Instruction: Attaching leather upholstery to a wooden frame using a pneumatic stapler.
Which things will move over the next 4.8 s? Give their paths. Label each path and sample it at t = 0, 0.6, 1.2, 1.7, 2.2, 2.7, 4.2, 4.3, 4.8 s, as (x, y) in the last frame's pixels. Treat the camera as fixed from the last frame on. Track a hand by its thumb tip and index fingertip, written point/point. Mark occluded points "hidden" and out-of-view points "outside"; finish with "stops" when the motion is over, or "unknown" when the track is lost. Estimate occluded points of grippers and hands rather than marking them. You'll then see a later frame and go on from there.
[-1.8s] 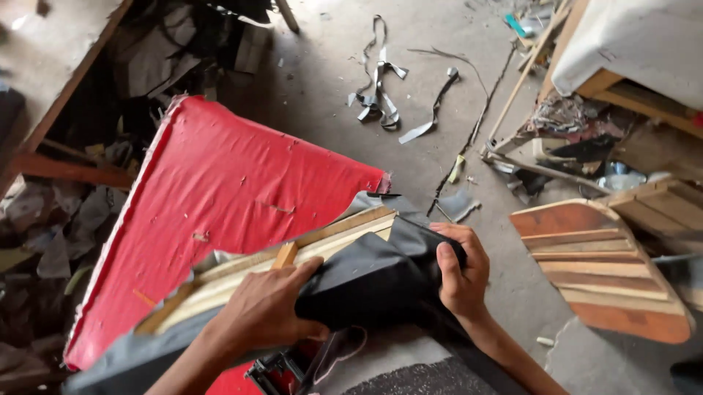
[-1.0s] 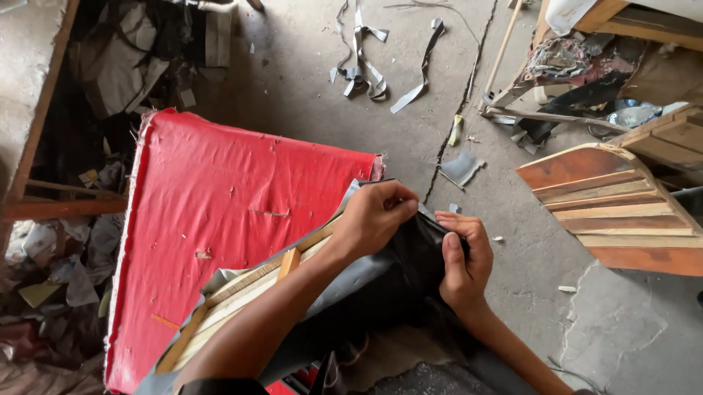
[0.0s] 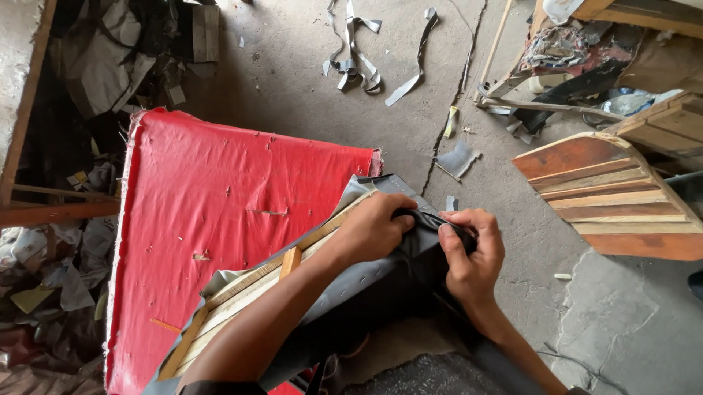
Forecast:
wooden frame with black leather cover: (313, 287) (309, 285) (303, 277) (306, 260) (309, 256) (316, 288) (218, 218) stops
pneumatic stapler: hidden hidden hidden hidden hidden hidden (291, 383) (292, 386) (333, 359)
left hand: (412, 219)/(419, 206) (420, 209)/(413, 208) (415, 190)/(409, 196) (417, 180)/(408, 191) (420, 177)/(410, 192) (439, 197)/(424, 213) (327, 337)/(287, 356) (335, 347)/(290, 363) (359, 349)/(356, 353)
right hand: (447, 223)/(456, 222) (435, 223)/(442, 227) (439, 213)/(442, 212) (457, 192)/(454, 208) (437, 192)/(438, 197) (439, 218)/(442, 202) (328, 242)/(340, 208) (329, 237)/(342, 207) (334, 254)/(342, 249)

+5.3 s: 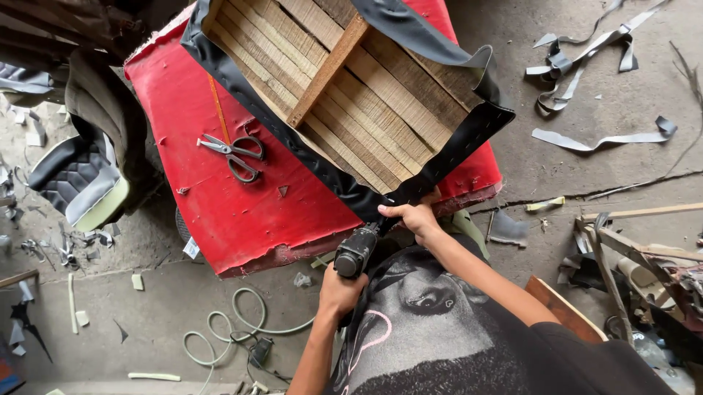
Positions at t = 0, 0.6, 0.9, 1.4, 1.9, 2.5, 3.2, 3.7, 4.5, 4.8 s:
wooden frame with black leather cover: (338, 79) (334, 85) (337, 85) (338, 90) (350, 79) (349, 72) (340, 74) (330, 74) (333, 65) (333, 65)
pneumatic stapler: (355, 258) (377, 261) (378, 268) (380, 263) (339, 277) (333, 255) (348, 240) (374, 268) (510, 241) (648, 143)
left hand: (360, 273)/(360, 276) (374, 285)/(371, 266) (384, 289)/(374, 272) (381, 282)/(375, 267) (340, 298)/(339, 283) (334, 277)/(330, 251) (351, 261)/(348, 252) (384, 296)/(361, 283) (487, 239)/(482, 237) (583, 169)/(570, 162)
right hand: (379, 213)/(400, 207) (385, 208)/(400, 202) (380, 209)/(394, 205) (378, 211)/(392, 208) (391, 201)/(407, 192) (358, 196)/(376, 196) (359, 195)/(374, 197) (381, 185)/(376, 189) (580, 281)/(522, 265) outside/(659, 166)

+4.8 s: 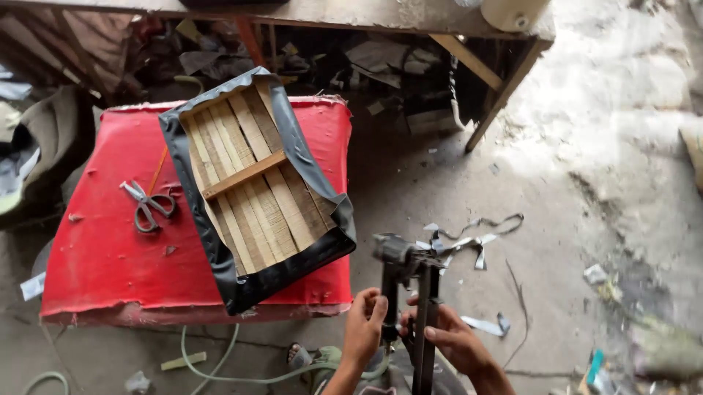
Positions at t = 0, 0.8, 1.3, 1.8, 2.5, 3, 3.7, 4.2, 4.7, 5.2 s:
pneumatic stapler: (412, 287) (446, 275) (327, 322) (128, 375) (28, 280) (27, 270) (27, 259) (8, 246) (90, 239) (86, 249)
left hand: (382, 298)/(380, 293) (382, 324)/(374, 318) (295, 367)/(290, 356) outside outside (62, 282)/(64, 271) outside outside (94, 261)/(24, 202) (112, 233)/(101, 222)
right hand: (426, 330)/(410, 302) (462, 276)/(440, 267) (344, 347)/(339, 303) outside/(178, 364) (62, 294)/(74, 281) unknown

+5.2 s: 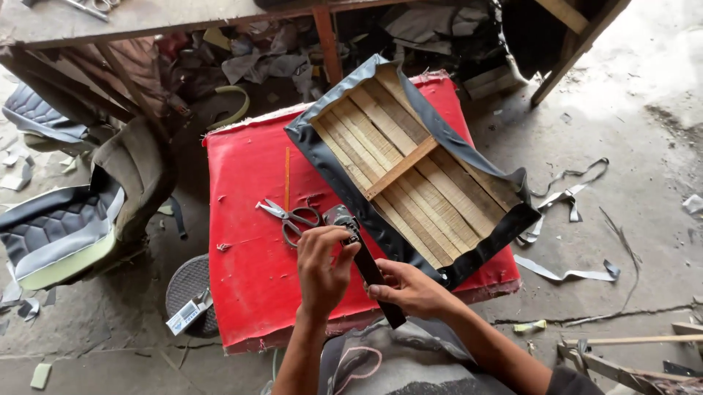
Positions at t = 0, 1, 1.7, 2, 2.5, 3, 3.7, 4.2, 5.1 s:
wooden frame with black leather cover: (409, 172) (404, 174) (402, 174) (401, 175) (408, 169) (410, 175) (404, 182) (407, 243) (400, 295)
pneumatic stapler: (362, 261) (355, 313) (396, 307) (405, 315) (326, 319) (270, 295) (271, 301) stops
left hand: (361, 242)/(349, 234) (371, 330)/(366, 332) (406, 322)/(405, 312) (410, 330)/(411, 321) (337, 335)/(326, 318) (298, 305)/(269, 288) (349, 295)/(354, 269) (268, 248)/(276, 247) (284, 225)/(298, 217)
right hand: (365, 289)/(362, 283) (419, 266)/(438, 272) (420, 265)/(438, 274) (419, 265)/(433, 274) (487, 200)/(495, 191) (485, 236)/(514, 228) (418, 261)/(406, 231) (366, 282)/(398, 256) (326, 209)/(338, 239)

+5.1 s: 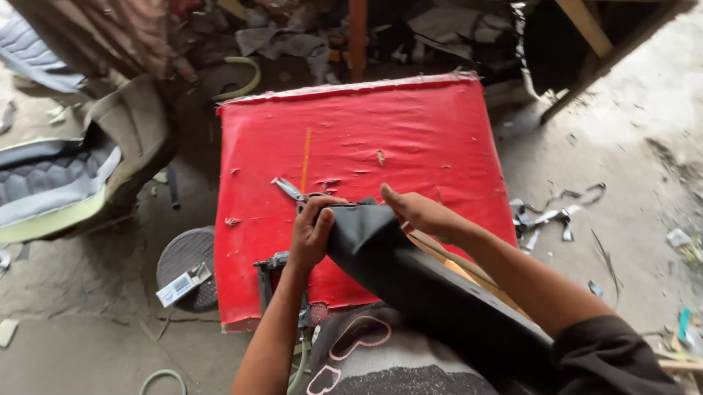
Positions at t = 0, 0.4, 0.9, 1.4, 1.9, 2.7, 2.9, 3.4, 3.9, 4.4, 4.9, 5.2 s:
wooden frame with black leather cover: (434, 291) (440, 288) (437, 286) (433, 263) (447, 249) (439, 244) (441, 256) (445, 256) (437, 264) (455, 281) (458, 277) (460, 274)
pneumatic stapler: (275, 280) (275, 280) (275, 280) (275, 280) (275, 280) (275, 280) (275, 280) (275, 280) (279, 282) (276, 293) (297, 351) (322, 333)
left hand: (329, 206)/(341, 199) (347, 204)/(357, 187) (371, 198)/(367, 201) (370, 169)/(364, 182) (369, 157)/(369, 141) (386, 170)/(384, 171) (386, 171)/(381, 172) (416, 166)/(409, 163) (305, 258)/(282, 256) (303, 301)/(270, 284) (316, 370)/(315, 373) (338, 356)/(330, 359)
right hand: (375, 195)/(380, 227) (378, 237)/(382, 238) (374, 225)/(396, 241) (393, 193)/(416, 220) (393, 184)/(411, 208) (389, 200)/(405, 215) (390, 196)/(407, 215) (408, 195)/(419, 221) (397, 198)/(413, 223) (365, 237)/(381, 263) (343, 283)/(358, 293) (344, 284)/(364, 294)

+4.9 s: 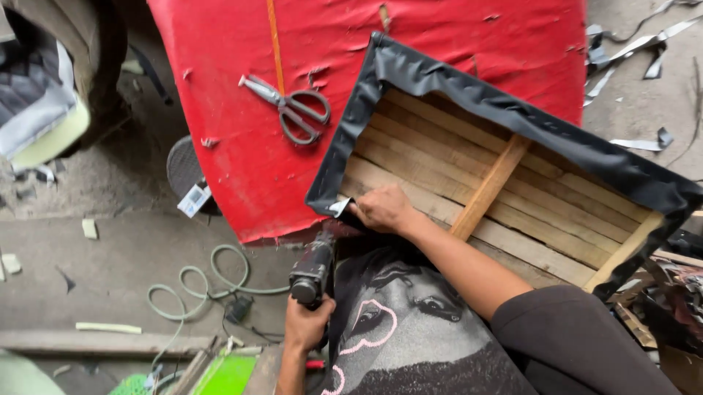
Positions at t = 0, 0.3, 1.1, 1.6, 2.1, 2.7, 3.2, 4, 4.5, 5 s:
wooden frame with black leather cover: (489, 187) (492, 184) (491, 183) (486, 200) (462, 250) (489, 217) (490, 207) (474, 203) (476, 177) (466, 181)
pneumatic stapler: (313, 272) (334, 259) (332, 272) (273, 218) (276, 213) stops
left hand: (330, 302)/(328, 307) (349, 293)/(339, 300) (344, 304)/(342, 299) (302, 223)/(269, 216) (322, 224)/(290, 199) (493, 202)/(475, 176) (490, 169)/(471, 172) (492, 174)/(464, 165) (300, 186)/(295, 177) (311, 207)/(276, 210)
right hand: (350, 206)/(369, 212) (352, 206)/(376, 213) (352, 206)/(380, 212) (405, 254)/(425, 251) (451, 213)/(462, 231) (457, 184)/(488, 197) (461, 188)/(497, 193) (458, 180)/(502, 193) (487, 135)/(509, 175) (468, 120)/(498, 159)

